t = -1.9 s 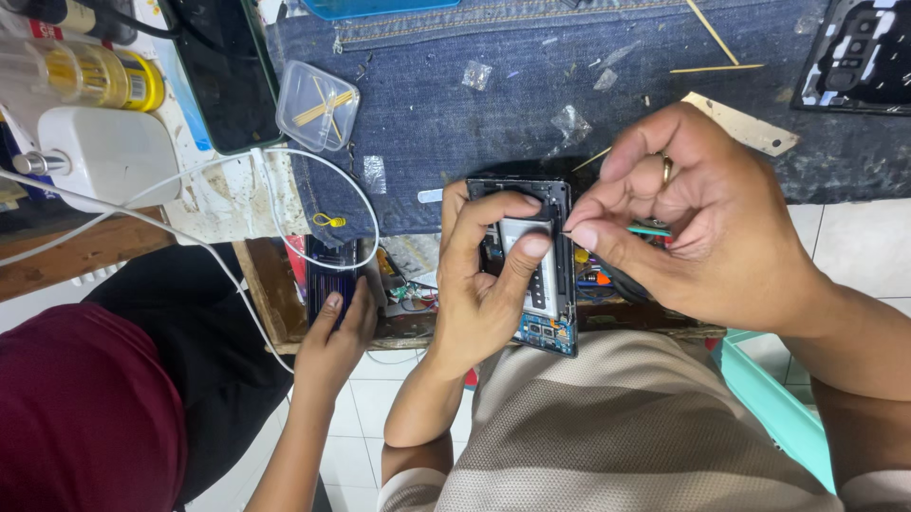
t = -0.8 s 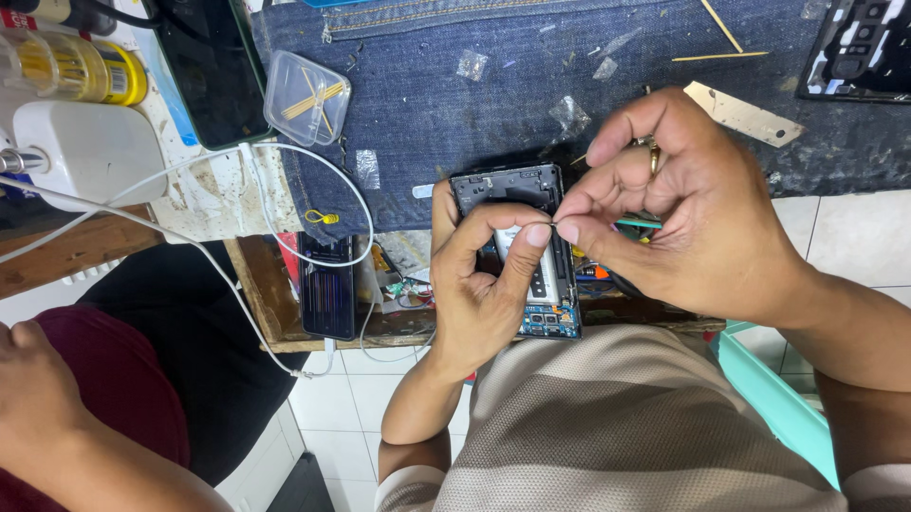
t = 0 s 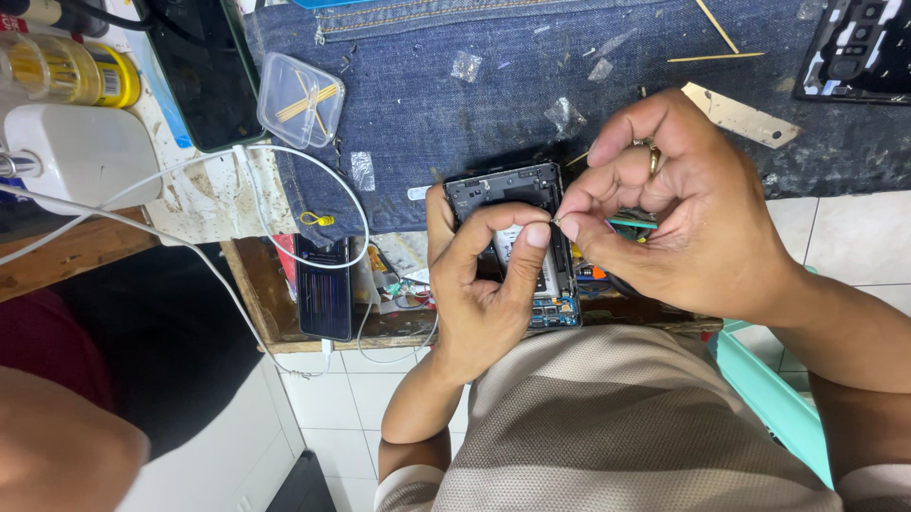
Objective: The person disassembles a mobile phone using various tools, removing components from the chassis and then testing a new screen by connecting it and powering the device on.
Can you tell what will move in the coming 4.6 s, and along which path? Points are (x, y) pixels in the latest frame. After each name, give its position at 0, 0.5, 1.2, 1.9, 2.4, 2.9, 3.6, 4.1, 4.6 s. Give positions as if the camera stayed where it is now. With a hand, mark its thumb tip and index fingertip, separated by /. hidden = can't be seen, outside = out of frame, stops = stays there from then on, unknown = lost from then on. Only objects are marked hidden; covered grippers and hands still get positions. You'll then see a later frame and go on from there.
opened phone chassis: (517, 250) (513, 250) (523, 251) (525, 236) (454, 193) (435, 131) (438, 139) stops
tiny thin phone component: (554, 220) (556, 224) (553, 220) (541, 217) hidden hidden (635, 236) (631, 167) (636, 186)
left hand: (546, 226)/(539, 217) (552, 236)/(541, 226) (548, 228)/(537, 226) (499, 205)/(531, 201) (454, 159)/(458, 148) (448, 106)/(439, 90) (627, 236)/(624, 221) (616, 188)/(618, 170) (621, 198)/(623, 179)
right hand: (575, 229)/(600, 154) (573, 233)/(592, 152) (569, 227)/(584, 168) (553, 234)/(549, 208) (623, 216)/(626, 206) (698, 152)/(704, 152) (648, 223)/(651, 219) (643, 155)/(651, 163) (655, 168)/(654, 179)

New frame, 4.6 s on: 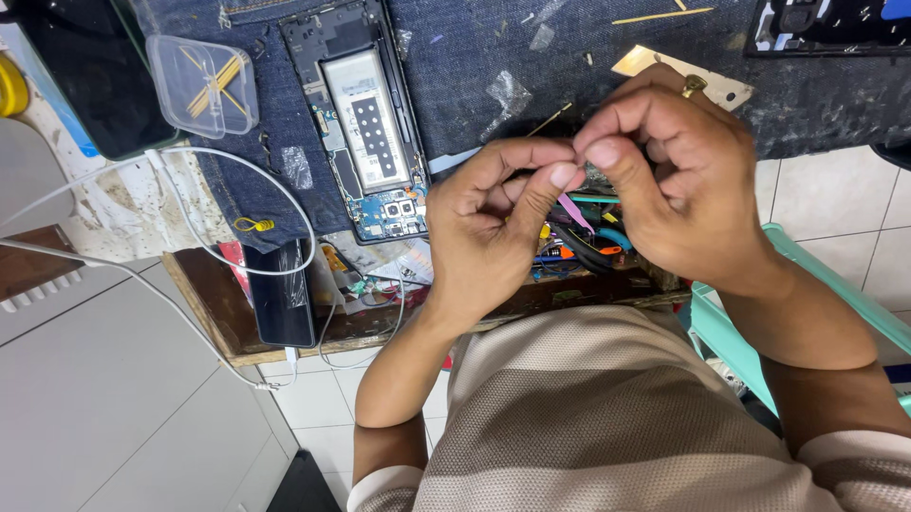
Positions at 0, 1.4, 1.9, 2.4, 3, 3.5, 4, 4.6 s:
black and yellow handled pliers: (578, 247) (585, 218) (580, 232) (580, 233) (588, 222) (563, 186) (567, 184) (578, 233)
blue handled cutters: (609, 235) (609, 235) (609, 235) (609, 235) (575, 256) (578, 240) stops
pink pry tool: (574, 212) hidden (577, 196) (593, 179) (574, 186) hidden hidden (568, 193)
teal toothbrush: (515, 205) (515, 205) (515, 205) (530, 199) (546, 194) hidden hidden (549, 190)
left hand: (564, 173)/(565, 152) (564, 411)/(568, 397) (563, 404)/(580, 388) (505, 226)/(519, 186) (513, 196)/(512, 176) (499, 175)/(489, 168) (506, 228)/(519, 196) (500, 241)/(509, 223)
right hand: (596, 137)/(597, 148) (585, 228)/(593, 197) (597, 230)/(597, 208) (609, 200)/(606, 182) (583, 237)/(591, 212) (582, 204)/(590, 173) (584, 203)/(594, 174) (589, 266)/(611, 252)

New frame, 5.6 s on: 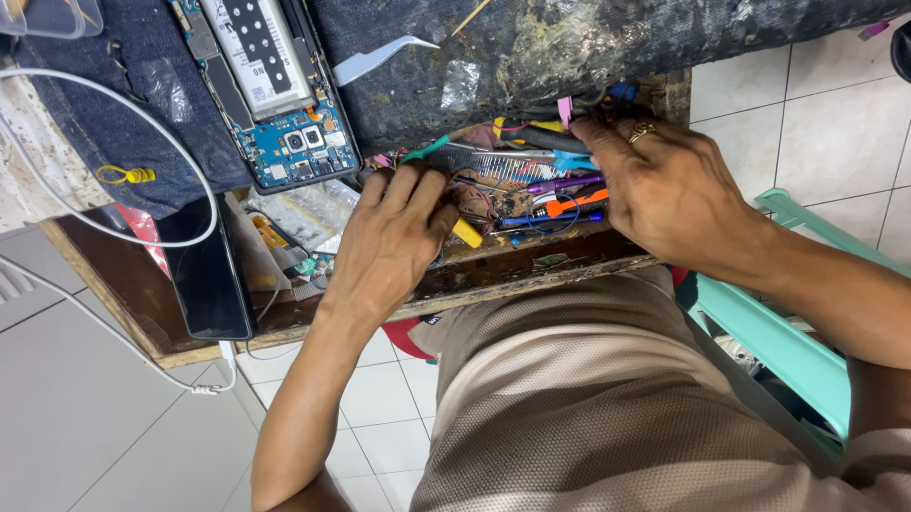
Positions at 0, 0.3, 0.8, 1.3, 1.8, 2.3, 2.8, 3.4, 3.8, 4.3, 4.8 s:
metal comb: (510, 165) (510, 165) (510, 165) (529, 187) (531, 186) (523, 183) (522, 175) (523, 196) (525, 194) (522, 180) (525, 180)
black and yellow handled pliers: (544, 137) (540, 127) (542, 124) (548, 125) (546, 127) (544, 124) (543, 126) (547, 129) (552, 124) (555, 109) (555, 127)
blue handled cutters: (567, 161) (563, 149) (564, 147) (570, 148) (571, 150) (569, 147) (568, 149) (567, 149) (570, 144) (562, 131) (558, 114)
yellow screwdriver: (464, 232) (480, 222) (484, 213) (485, 223) (479, 227) stops
teal toothbrush: (427, 149) (421, 154) (427, 150) (441, 153) (446, 146) (423, 148) (425, 146) (409, 152) stops
left hand: (441, 225)/(445, 208) (456, 193)/(476, 152) (456, 184)/(473, 153) (469, 212)/(483, 187) (456, 228)/(475, 185) (449, 215)/(470, 172) (443, 209)/(473, 166) (455, 241)/(473, 213) (456, 239)/(473, 203) (459, 217)/(482, 169) (488, 202)/(497, 166)
right hand: (622, 180)/(583, 120) (616, 172)/(577, 109) (612, 159)/(577, 103) (618, 155)/(580, 107) (615, 156)/(585, 112) (616, 152)/(585, 111) (619, 151)/(583, 109) (618, 160)/(578, 111) (622, 146)/(589, 105) (603, 117)/(592, 96) (611, 123)/(590, 109)

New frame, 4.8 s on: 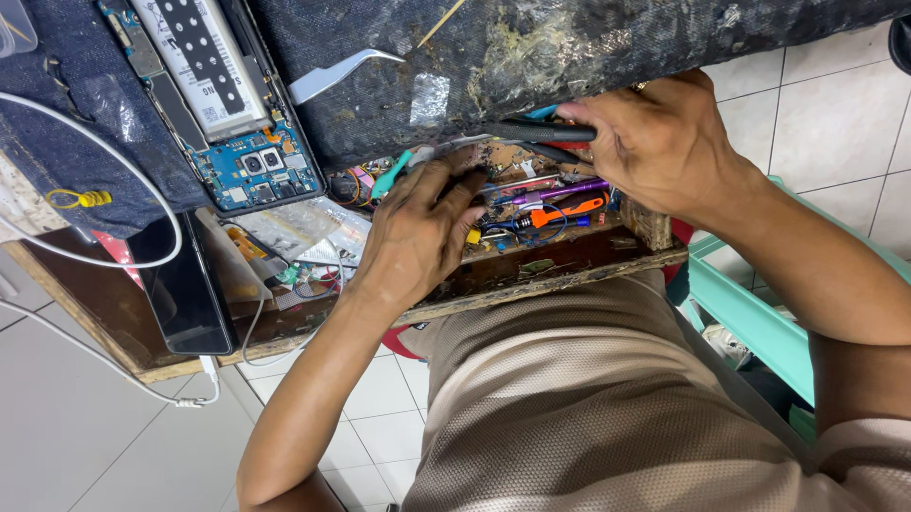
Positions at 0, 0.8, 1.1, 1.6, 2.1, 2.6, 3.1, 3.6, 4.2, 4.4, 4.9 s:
metal comb: (515, 185) (515, 185) (515, 185) (481, 193) (482, 194) (481, 167) (470, 170) (435, 201) (471, 220) (500, 225) (485, 198)
black and yellow handled pliers: (538, 131) (535, 132) (538, 120) (529, 141) (521, 145) (543, 116) (548, 118) (511, 160) (491, 166) stops
blue handled cutters: (541, 117) (567, 121) (563, 122) (558, 123) (538, 124) (527, 131) (510, 144) stops
yellow screwdriver: (473, 235) (473, 235) (473, 235) (473, 235) (473, 235) (457, 220) (437, 251) stops
left hand: (472, 209)/(479, 173) (456, 189)/(480, 129) (446, 192)/(481, 121) (427, 177)/(432, 144) (445, 211)/(447, 188) (438, 185)/(435, 169) (418, 192)/(431, 166) (397, 233)/(392, 202) (434, 258)/(433, 204) (456, 250)/(453, 211) (444, 226)/(433, 203)
right hand: (596, 126)/(573, 111) (612, 191)/(592, 142) (630, 158)/(599, 108) (588, 195)/(554, 153) (567, 184)/(561, 179) (586, 168)/(561, 155) (554, 152)/(536, 146) (584, 207)/(566, 196) (550, 230)/(532, 159) (533, 229)/(518, 202) (551, 190)/(550, 190)

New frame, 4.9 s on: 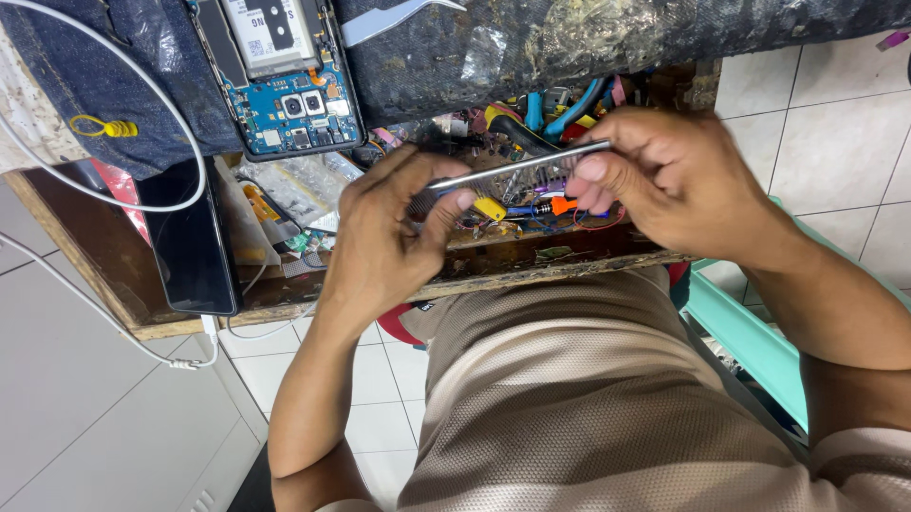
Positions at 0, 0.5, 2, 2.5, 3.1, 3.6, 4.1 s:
metal comb: (515, 171) (417, 203) (385, 231) stops
black and yellow handled pliers: (524, 135) (524, 135) (550, 96) hidden hidden hidden (528, 139)
blue handled cutters: (548, 117) (548, 117) (539, 127) (549, 102) (549, 102) (549, 102) (520, 165)
left hand: (470, 196)/(460, 172) (376, 217)/(377, 200) (499, 147)/(514, 85) (495, 109)/(470, 99) (506, 105)/(470, 85) (506, 109)/(470, 89) (461, 136)/(466, 108)
right hand: (585, 166)/(581, 168) (587, 201)/(587, 181) (601, 115)/(595, 87) (659, 97)/(654, 84) (595, 228)/(567, 164) (607, 221)/(576, 158) (668, 162)/(638, 141)

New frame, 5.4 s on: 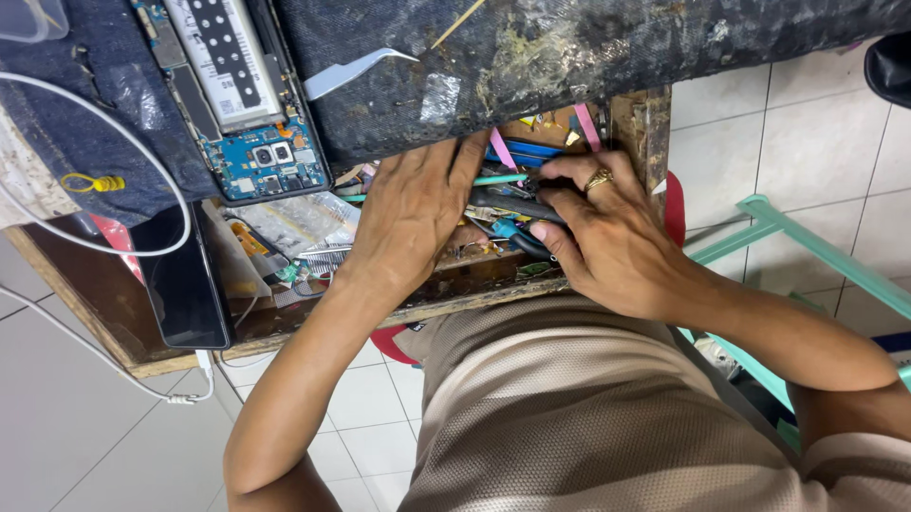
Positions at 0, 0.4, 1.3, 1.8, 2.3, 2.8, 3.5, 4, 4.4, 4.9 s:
black and yellow handled pliers: (515, 203) (507, 222) hidden hidden hidden hidden hidden hidden hidden hidden
pink pry tool: (501, 148) (498, 155) (530, 139) (530, 139) (530, 139) (530, 139) (506, 138) (502, 135) hidden hidden
orange-handled tool: (556, 217) (556, 217) (556, 217) (556, 217) (541, 211) (552, 232) (552, 175) (536, 206) (522, 159) (515, 146)
purple screwdriver: (578, 190) (578, 190) (578, 190) (578, 190) (550, 209) (528, 225) (519, 175) (505, 169) (493, 164) hidden
teal toothbrush: (484, 181) (479, 204) hidden hidden hidden hidden hidden hidden hidden hidden
bunch of tools with scissors and blue handle: (520, 151) (493, 151) (471, 261) (454, 284) (420, 258) (392, 233) (395, 232) (393, 227) stops
left hand: (481, 241)/(481, 126) (459, 229)/(500, 159) (431, 267)/(478, 226) (414, 270)/(460, 233) (389, 236)/(396, 194) (378, 222)/(350, 181) (381, 224)/(351, 176) (372, 216)/(345, 169) (373, 220)/(345, 169) (376, 221)/(347, 171)
right hand: (542, 232)/(550, 197) (538, 256)/(543, 204) (563, 300)/(552, 294) (618, 221)/(599, 206) (557, 239)/(540, 177) (577, 234)/(558, 187) (577, 186)/(543, 139) (562, 204)/(526, 184) (531, 176)/(496, 139) (549, 165)/(500, 118)

